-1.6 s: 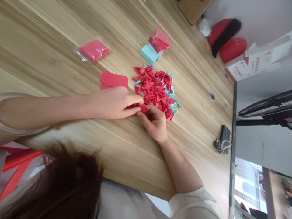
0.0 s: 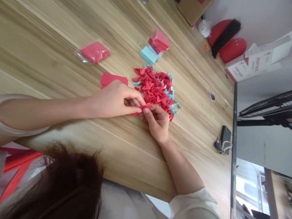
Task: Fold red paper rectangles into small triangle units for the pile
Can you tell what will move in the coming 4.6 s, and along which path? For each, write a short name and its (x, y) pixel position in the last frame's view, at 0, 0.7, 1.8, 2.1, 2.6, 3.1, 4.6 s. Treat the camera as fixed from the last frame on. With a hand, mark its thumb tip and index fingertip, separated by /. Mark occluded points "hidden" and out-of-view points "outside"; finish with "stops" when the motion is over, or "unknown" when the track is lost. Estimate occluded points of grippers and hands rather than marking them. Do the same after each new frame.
small folded red paper: (144, 108) (143, 108) (141, 110) (142, 110) (142, 110) (142, 111) (141, 119)
left hand: (143, 110)/(144, 110) (144, 110)/(144, 110) (140, 114)/(130, 115) (142, 112)/(139, 112) (143, 111)/(143, 107) (143, 112)/(143, 108) (141, 120)/(140, 114)
right hand: (144, 108)/(143, 115) (145, 107)/(143, 114) (140, 110)/(141, 118) (143, 108)/(143, 118) (143, 108)/(144, 118) (143, 108)/(143, 117) (141, 112)/(143, 122)

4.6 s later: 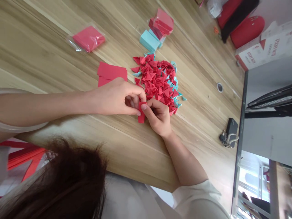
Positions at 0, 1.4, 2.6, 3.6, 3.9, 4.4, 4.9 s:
left hand: (142, 113)/(141, 107) (145, 109)/(141, 108) (137, 114)/(137, 109) (137, 113)/(137, 108) (141, 110)/(139, 108) (144, 106)/(144, 106) (144, 106)/(144, 106)

